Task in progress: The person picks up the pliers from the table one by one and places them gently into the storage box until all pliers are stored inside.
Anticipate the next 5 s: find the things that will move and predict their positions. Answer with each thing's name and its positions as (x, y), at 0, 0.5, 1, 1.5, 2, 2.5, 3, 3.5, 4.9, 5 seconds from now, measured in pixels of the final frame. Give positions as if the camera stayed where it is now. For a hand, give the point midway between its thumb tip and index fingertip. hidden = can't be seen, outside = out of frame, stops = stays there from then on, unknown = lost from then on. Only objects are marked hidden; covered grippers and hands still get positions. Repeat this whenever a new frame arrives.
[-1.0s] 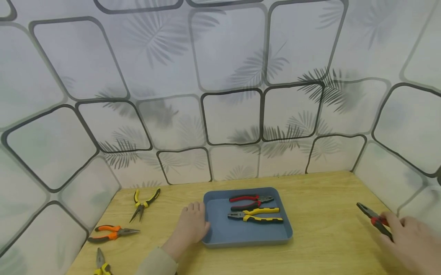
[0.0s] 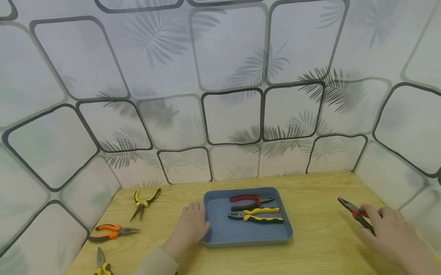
red and black combination pliers: (358, 215) (350, 213) (340, 212) (329, 211) (320, 209) (310, 210) (300, 210) (292, 210) (274, 219) (272, 219)
right hand: (359, 216) (350, 216) (341, 214) (331, 214) (322, 212) (312, 214) (301, 214) (295, 214) (277, 221) (276, 222)

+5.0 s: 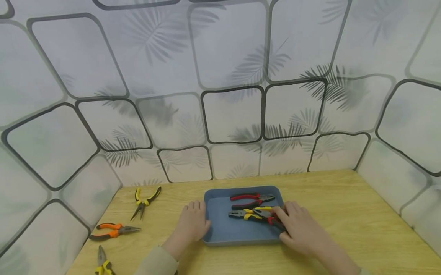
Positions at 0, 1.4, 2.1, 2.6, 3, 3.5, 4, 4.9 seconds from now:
red and black combination pliers: (273, 218) (259, 224) (254, 226) (250, 227) (250, 228) (252, 230) stops
right hand: (277, 221) (264, 225) (257, 226) (252, 226) (252, 225) (252, 221) (252, 218) (259, 209)

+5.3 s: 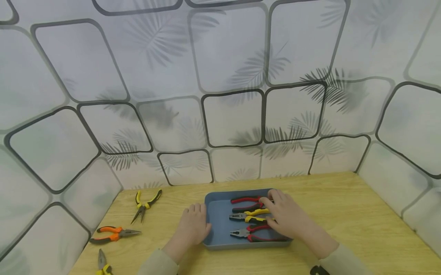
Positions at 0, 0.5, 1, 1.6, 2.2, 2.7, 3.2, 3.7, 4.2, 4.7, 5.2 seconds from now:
left hand: (207, 215) (207, 214) (207, 215) (207, 214) (207, 214) (207, 214) (207, 214) (207, 215) (207, 215) (205, 213) (199, 209)
right hand: (263, 209) (268, 207) (274, 202) (281, 201) (284, 204) stops

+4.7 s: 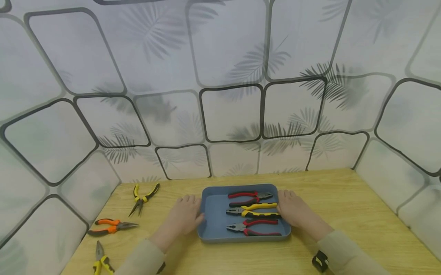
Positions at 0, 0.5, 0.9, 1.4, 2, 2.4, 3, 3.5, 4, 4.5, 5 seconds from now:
left hand: (202, 208) (196, 204) (188, 201) (177, 198) (164, 193) (156, 192) (150, 191) (147, 192) stops

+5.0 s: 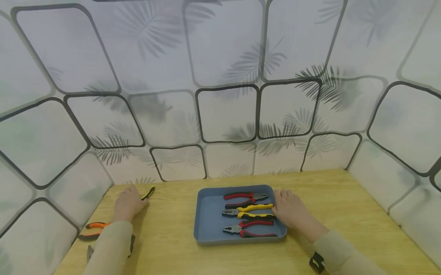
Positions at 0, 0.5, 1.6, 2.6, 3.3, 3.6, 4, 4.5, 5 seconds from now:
yellow and black needle-nose pliers: (137, 199) (140, 199) (139, 202) (141, 202) (150, 201) (151, 200) (154, 200) (160, 198) (167, 198)
left hand: (140, 196) (146, 193) (151, 197) (157, 199) (168, 197) (168, 198) (171, 197) (176, 195) (184, 195)

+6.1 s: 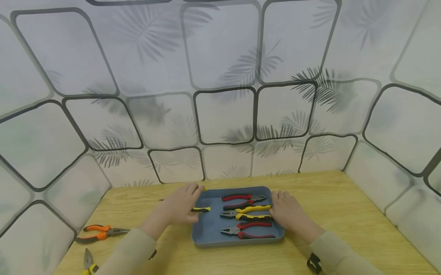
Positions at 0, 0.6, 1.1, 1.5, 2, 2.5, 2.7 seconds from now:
yellow and black needle-nose pliers: (185, 201) (196, 202) (206, 205) (212, 209) (221, 213) (223, 217) (223, 218)
left hand: (202, 200) (212, 201) (222, 204) (229, 207) (237, 211) (239, 216) (238, 217)

